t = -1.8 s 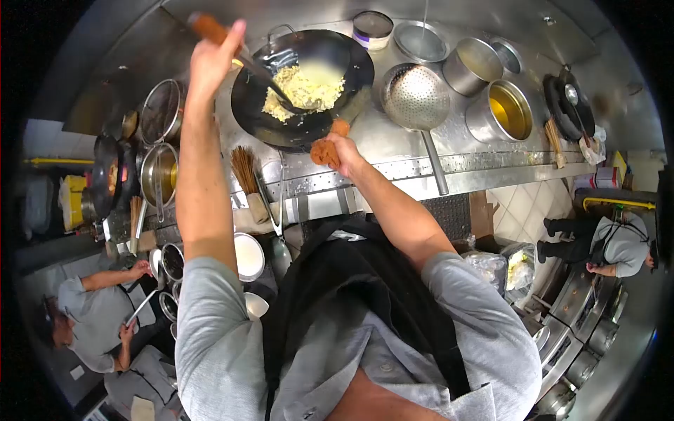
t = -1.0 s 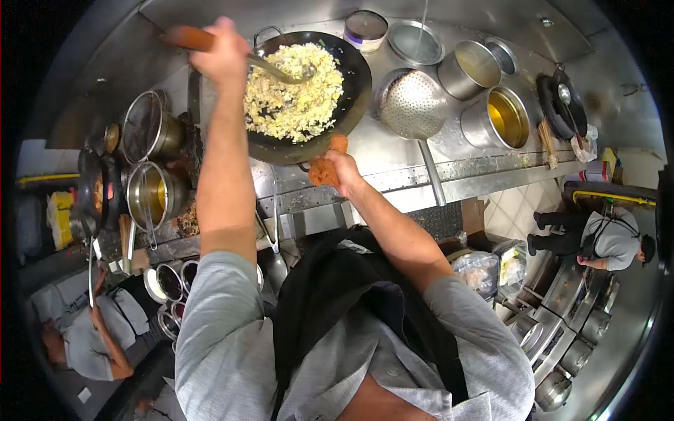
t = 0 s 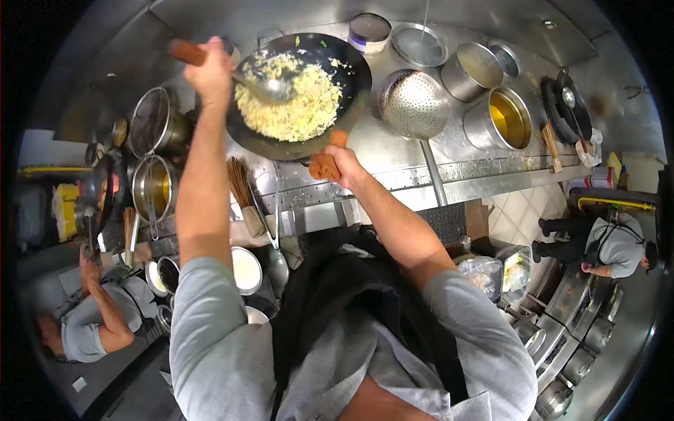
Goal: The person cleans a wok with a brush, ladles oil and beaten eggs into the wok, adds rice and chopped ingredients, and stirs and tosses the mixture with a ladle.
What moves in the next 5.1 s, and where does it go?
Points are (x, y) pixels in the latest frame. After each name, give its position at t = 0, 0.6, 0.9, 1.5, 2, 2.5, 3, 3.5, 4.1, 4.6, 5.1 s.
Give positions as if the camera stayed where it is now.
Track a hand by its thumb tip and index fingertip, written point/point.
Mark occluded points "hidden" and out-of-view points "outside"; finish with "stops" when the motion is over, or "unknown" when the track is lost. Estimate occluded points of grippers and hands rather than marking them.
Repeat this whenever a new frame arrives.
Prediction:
black wok: (299, 97) (312, 123) (320, 139) (312, 121) (304, 101) (299, 96) (296, 97) (297, 97) (304, 101) (328, 139) (310, 123)
metal ladle with wooden handle: (237, 77) (231, 130) (215, 120) (261, 118) (265, 91) (259, 72) (267, 53) (243, 65) (233, 96) (226, 99) (248, 124)
orange cloth: (326, 163) (348, 194) (359, 228) (329, 192) (323, 163) (324, 162) (323, 164) (324, 165) (330, 167) (356, 223) (326, 191)
left hand: (217, 39)/(222, 52) (158, 65)/(160, 85) (153, 65)/(155, 95) (226, 64)/(235, 83) (246, 40)/(244, 58) (249, 22)/(248, 34) (254, 22)/(257, 39) (218, 16)/(221, 31) (182, 54)/(181, 65) (149, 49)/(157, 56) (206, 47)/(208, 72)
right hand: (324, 148)/(318, 149) (346, 181)/(338, 178) (358, 214)/(347, 206) (331, 181)/(326, 180) (325, 151)/(320, 153) (323, 147)/(318, 148) (323, 150)/(318, 150) (323, 151)/(318, 151) (330, 156)/(325, 154) (352, 212)/(349, 210) (328, 181)/(321, 180)

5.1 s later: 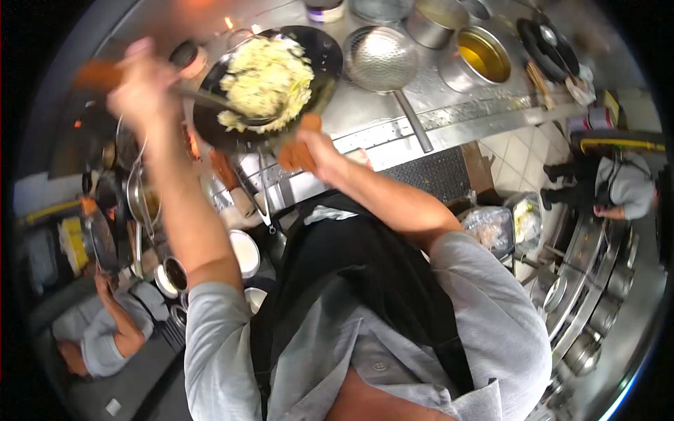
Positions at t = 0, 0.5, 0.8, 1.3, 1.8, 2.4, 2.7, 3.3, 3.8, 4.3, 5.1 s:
black wok: (268, 91) (262, 88) (259, 84) (249, 68) (246, 70) (244, 74) (248, 84) (250, 72) (248, 69) (247, 75) (255, 91)
metal ladle with wooden handle: (192, 95) (201, 83) (170, 71) (195, 48) (210, 54) (184, 82) (185, 84) (226, 51) (178, 54) (199, 66) (190, 83)
orange cloth: (297, 152) (294, 146) (304, 143) (290, 128) (293, 129) (295, 129) (298, 140) (290, 130) (293, 129) (295, 134) (303, 156)
left hand: (145, 46)/(150, 63) (166, 49)/(173, 61) (135, 27)/(133, 43) (174, 11)/(175, 23) (190, 18)/(192, 30) (141, 59)/(144, 67) (139, 48)/(140, 62) (198, 15)/(199, 24) (157, 26)/(160, 37) (166, 33)/(164, 42) (150, 56)/(159, 67)
right hand: (296, 141)/(291, 142) (294, 134)/(288, 135) (301, 135)/(295, 137) (288, 118)/(285, 120) (288, 114)/(284, 118) (291, 117)/(286, 122) (295, 127)/(290, 131) (286, 119)/(283, 121) (287, 115)/(283, 120) (292, 124)/(287, 124) (301, 145)/(297, 149)

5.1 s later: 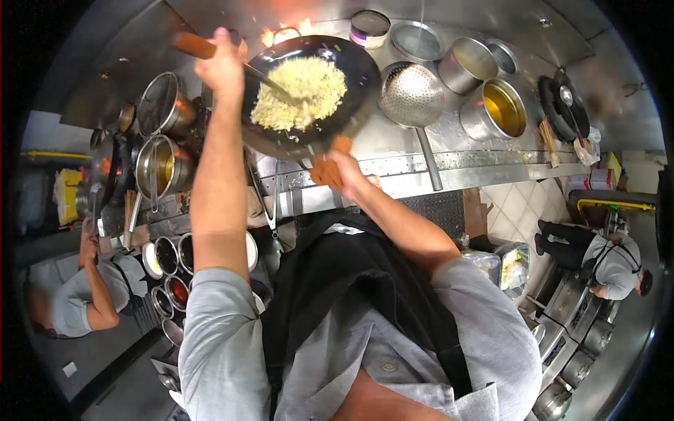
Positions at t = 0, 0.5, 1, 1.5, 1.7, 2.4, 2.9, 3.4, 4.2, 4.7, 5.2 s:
black wok: (304, 97) (314, 111) (313, 105) (301, 83) (299, 78) (304, 86) (316, 113) (301, 105) (293, 79) (292, 72) (295, 69)
metal ladle with wooden handle: (249, 69) (222, 73) (272, 140) (260, 140) (241, 135) (260, 164) (252, 178) (247, 196) (220, 83) (250, 56) (248, 55)
orange cloth: (327, 169) (350, 196) (346, 189) (324, 147) (358, 172) (329, 150) (351, 196) (341, 175) (327, 144) (378, 190) (319, 142)
left hand: (219, 29)/(224, 43) (182, 36)/(189, 54) (279, 189)/(278, 180) (259, 182)/(249, 161) (238, 178)/(235, 162) (240, 220)/(238, 188) (240, 233)/(236, 199) (241, 247)/(239, 213) (201, 64)/(207, 71) (231, 21)/(231, 32) (227, 21)/(226, 30)
right hand: (328, 159)/(322, 161) (347, 182)/(336, 180) (341, 167)/(333, 168) (328, 131)/(323, 137) (363, 149)/(350, 159) (324, 137)/(317, 136) (344, 178)/(334, 177) (337, 158)/(326, 161) (328, 129)/(323, 137) (390, 170)/(373, 181) (326, 120)/(317, 136)

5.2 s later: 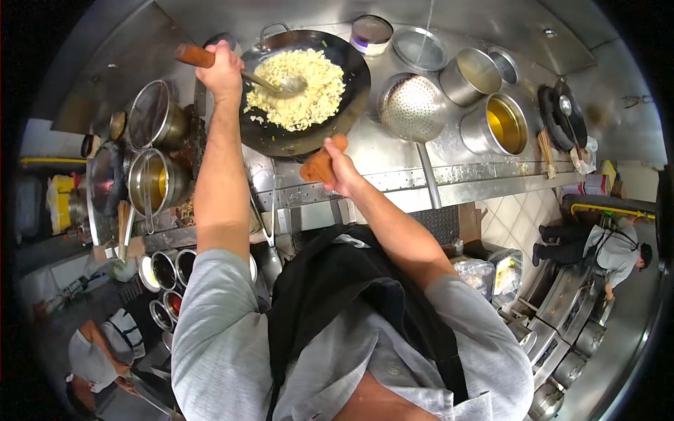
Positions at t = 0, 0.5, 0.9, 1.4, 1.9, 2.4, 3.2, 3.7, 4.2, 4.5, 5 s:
black wok: (298, 94) (298, 93) (294, 93) (297, 91) (295, 94) (299, 93) (300, 93) (322, 134) (329, 153) (317, 134) (319, 147)
metal ladle with wooden handle: (245, 74) (252, 53) (267, 52) (247, 60) (280, 79) (234, 81) (268, 67) (238, 85) (211, 100) (240, 97) (219, 96)
orange cloth: (320, 164) (316, 164) (314, 164) (315, 164) (313, 164) (314, 165) (316, 163) (340, 207) (355, 227) (336, 201) (354, 224)
left hand: (221, 34)/(219, 44) (241, 14)/(240, 28) (261, 26)/(259, 38) (237, 21)/(235, 33) (270, 40)/(268, 55) (231, 36)/(228, 49) (255, 25)/(252, 36) (194, 37)/(192, 50) (175, 46)/(173, 74) (208, 46)/(208, 61) (182, 39)/(181, 65)
right hand: (328, 142)/(318, 156) (317, 151)/(312, 153) (315, 153)/(311, 154) (316, 152)/(310, 153) (314, 153)/(310, 155) (315, 152)/(310, 154) (316, 150)/(311, 152) (341, 197)/(334, 194) (351, 209)/(342, 203) (338, 192)/(330, 192) (349, 205)/(341, 200)

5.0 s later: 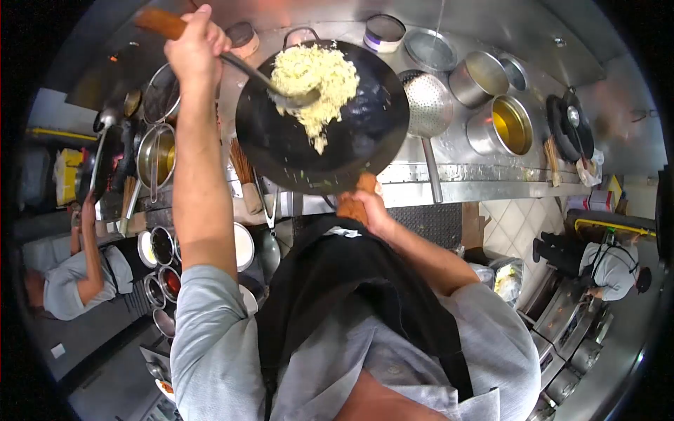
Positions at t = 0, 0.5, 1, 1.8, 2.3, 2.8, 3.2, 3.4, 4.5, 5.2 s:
black wok: (322, 116) (321, 106) (310, 81) (311, 80) (310, 81) (308, 80) (309, 81) (308, 80) (304, 97) (315, 99)
metal ladle with wooden handle: (236, 62) (228, 34) (274, 60) (280, 31) (270, 44) (289, 40) (256, 58) (267, 69) (241, 78) (259, 99)
orange cloth: (354, 205) (352, 192) (326, 146) (327, 146) (326, 146) (325, 146) (326, 146) (328, 146) (319, 166) (328, 164)
left hand: (210, 10)/(207, 31) outside (279, 13)/(271, 29) outside/(269, 8) (256, 3)/(254, 15) (280, 16)/(277, 25) (231, 26)/(226, 36) (253, 25)/(251, 41) (205, 23)/(206, 32) (247, 47)/(250, 69)
right hand: (350, 185)/(343, 181) (348, 171)/(340, 169) (328, 133)/(322, 134) (329, 131)/(321, 134) (328, 131)/(322, 134) (328, 133)/(321, 134) (328, 133)/(322, 137) (329, 130)/(322, 133) (323, 157)/(316, 157) (328, 151)/(320, 155)

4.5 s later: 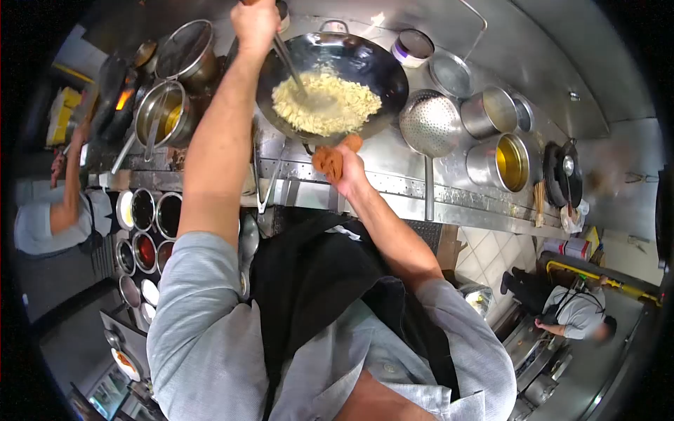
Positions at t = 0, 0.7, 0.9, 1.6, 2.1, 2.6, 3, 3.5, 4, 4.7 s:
black wok: (332, 89) (343, 95) (345, 107) (344, 95) (343, 82) (341, 76) (342, 75) (342, 76) (341, 77) (337, 89)
metal ladle with wooden handle: (282, 53) (311, 79) (298, 51) (316, 65) (344, 55) (335, 29) (337, 37) (324, 17) (311, 23) (294, 48)
orange cloth: (330, 161) (338, 161) (348, 194) (337, 157) (340, 145) (342, 143) (343, 143) (341, 144) (340, 144) (338, 160)
left hand: outside (318, 22)/(312, 45) (290, 3)/(286, 24) (315, 9)/(307, 30) outside/(334, 12) outside/(340, 4) outside outside outside outside
right hand: (336, 154)/(329, 151) (342, 149)/(333, 150) (350, 180)/(339, 177) (346, 150)/(336, 152) (346, 133)/(340, 136) (347, 130)/(339, 131) (348, 129)/(340, 129) (346, 131)/(338, 131) (345, 131)/(340, 132) (344, 152)/(336, 152)

